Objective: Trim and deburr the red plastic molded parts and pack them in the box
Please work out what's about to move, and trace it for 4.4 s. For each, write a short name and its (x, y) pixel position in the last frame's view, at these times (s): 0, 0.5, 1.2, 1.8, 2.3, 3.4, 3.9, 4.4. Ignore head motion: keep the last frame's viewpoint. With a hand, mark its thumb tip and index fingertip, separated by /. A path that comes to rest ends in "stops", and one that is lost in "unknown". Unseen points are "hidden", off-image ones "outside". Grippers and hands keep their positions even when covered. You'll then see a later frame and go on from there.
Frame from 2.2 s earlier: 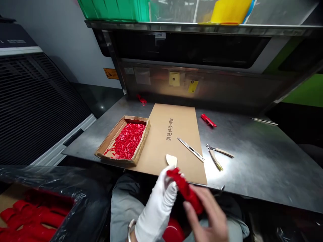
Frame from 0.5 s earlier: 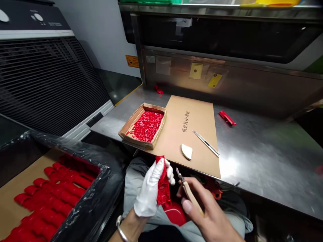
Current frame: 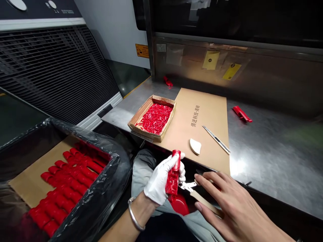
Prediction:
red plastic molded part: (173, 173) (176, 175) (179, 176) (180, 178) (180, 173) (183, 175) (184, 175) (166, 161)
cutting pliers with beige handles: (199, 193) (196, 193) (195, 195) (197, 194) (197, 192) (206, 191) (205, 191) (192, 170)
left hand: (179, 155)/(184, 157) (185, 160)/(185, 163) (191, 165)/(185, 172) (193, 167)/(187, 172) (189, 160)/(185, 166) (193, 158)/(191, 163) (196, 161)/(190, 167) (175, 142)/(176, 145)
right hand: (202, 203)/(194, 178) (199, 201)/(194, 179) (198, 196)/(193, 179) (201, 194)/(194, 177) (197, 193)/(195, 175) (200, 192)/(202, 182) (203, 191)/(205, 188) (193, 173)/(193, 164)

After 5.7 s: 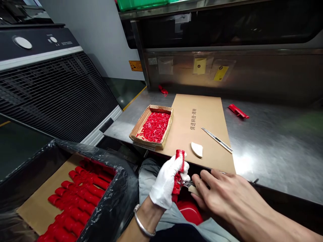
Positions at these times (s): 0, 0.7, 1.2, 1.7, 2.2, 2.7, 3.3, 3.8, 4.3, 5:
left hand: (185, 155)/(186, 162) (184, 155)/(185, 165) (182, 156)/(184, 157) (175, 153)/(181, 148) (180, 156)/(183, 151) (183, 156)/(184, 156) (183, 156)/(185, 157) (183, 156)/(183, 162) (182, 156)/(184, 157) (178, 154)/(179, 156)
right hand: (201, 187)/(200, 187) (200, 191)/(197, 177) (196, 189)/(198, 182) (204, 199)/(200, 181) (198, 196)/(195, 178) (203, 196)/(199, 188) (196, 194)/(199, 185) (199, 193)/(198, 187) (194, 191)/(195, 180) (190, 188)/(191, 178)

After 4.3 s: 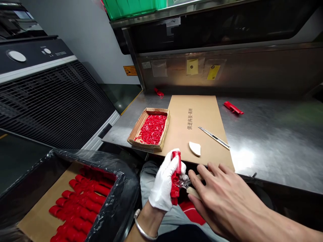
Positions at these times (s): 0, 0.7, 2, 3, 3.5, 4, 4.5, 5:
red plastic molded part: (176, 178) (172, 177) (169, 173) (169, 177) (181, 165) (178, 132) (174, 136) (174, 136)
red plastic molded part: (233, 108) (233, 108) (233, 108) (233, 108) (233, 108) (231, 105) (206, 146) (183, 162)
cutting pliers with beige handles: (193, 188) (188, 187) (186, 183) (208, 174) (243, 140) (238, 107) (227, 151) (211, 138)
left hand: (178, 156)/(181, 158) (174, 154)/(176, 157) (170, 151)/(172, 152) (170, 157)/(177, 161) (187, 153)/(184, 154) (181, 129)/(176, 127) (205, 143)/(198, 138) (190, 159)/(182, 151)
right hand: (192, 190)/(193, 179) (189, 187)/(189, 178) (188, 184)/(188, 173) (207, 175)/(209, 172) (241, 138)/(242, 138) (232, 109)/(235, 108) (216, 149)/(215, 151) (208, 140)/(212, 139)

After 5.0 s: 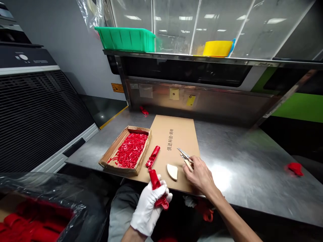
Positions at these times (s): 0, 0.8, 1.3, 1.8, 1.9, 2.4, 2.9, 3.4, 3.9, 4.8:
red plastic molded part: (158, 190) (155, 205) (153, 208) (151, 212) (151, 212) (153, 214) (155, 216) (157, 217) stops
cutting pliers with beige handles: (187, 162) (173, 197) (174, 200) (178, 220) (178, 221) (172, 223) stops
left hand: (166, 186)/(159, 176) (153, 184)/(160, 191) unknown
right hand: (185, 165)/(188, 163) (164, 200)/(166, 197) (170, 207)/(169, 202) (179, 232)/(171, 205) (178, 231)/(175, 209) (171, 230)/(168, 206) (170, 227)/(171, 211) (170, 227)/(174, 216) (170, 223)/(172, 210) (170, 229)/(173, 214)

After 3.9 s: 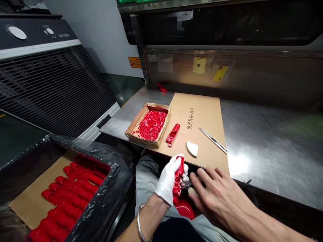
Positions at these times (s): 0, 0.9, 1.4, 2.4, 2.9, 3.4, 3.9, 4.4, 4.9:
red plastic molded part: (178, 179) (179, 180) (178, 179) (154, 162) (142, 174) (149, 182) (158, 184) (159, 182) (161, 182)
cutting pliers with beige handles: (192, 190) (193, 191) (193, 190) (170, 167) (155, 123) (168, 184) (172, 192) (172, 188) (175, 188)
left hand: (183, 158)/(184, 159) (186, 159)/(190, 158) (183, 156)/(184, 157) (153, 142)/(155, 143) (140, 153)/(145, 147) (150, 155)/(158, 151) (159, 157)/(167, 155) (162, 157)/(168, 158) (164, 156)/(169, 159)
right hand: (191, 188)/(192, 179) (191, 193)/(193, 182) (190, 189)/(194, 182) (170, 169)/(178, 170) (153, 124)/(158, 122) (168, 190)/(166, 174) (171, 192)/(170, 176) (170, 191)/(173, 178) (175, 190)/(182, 184)

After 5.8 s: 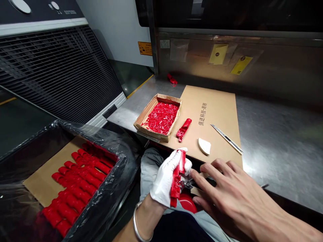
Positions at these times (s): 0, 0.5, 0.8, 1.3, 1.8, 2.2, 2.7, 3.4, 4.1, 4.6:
red plastic molded part: (177, 178) (179, 179) (178, 178) (176, 175) (175, 174) (173, 171) (175, 172) (173, 173) stops
cutting pliers with beige handles: (195, 188) (194, 188) (191, 186) (191, 183) (188, 181) (187, 179) (188, 180) (189, 183) (182, 181) (184, 181)
left hand: (182, 151)/(186, 155) (185, 153)/(188, 158) (185, 152)/(187, 158) (181, 152)/(187, 153) (180, 150)/(185, 154) (177, 147)/(183, 149) (179, 147)/(184, 151) (177, 148)/(184, 150) (177, 148)/(178, 157) (176, 146)/(181, 151)
right hand: (197, 192)/(192, 173) (193, 189)/(192, 174) (191, 187)/(195, 179) (189, 184)/(193, 176) (186, 183)/(191, 176) (185, 182)/(192, 177) (189, 182)/(192, 175) (187, 184)/(192, 177) (184, 180)/(188, 174) (182, 182)/(189, 175)

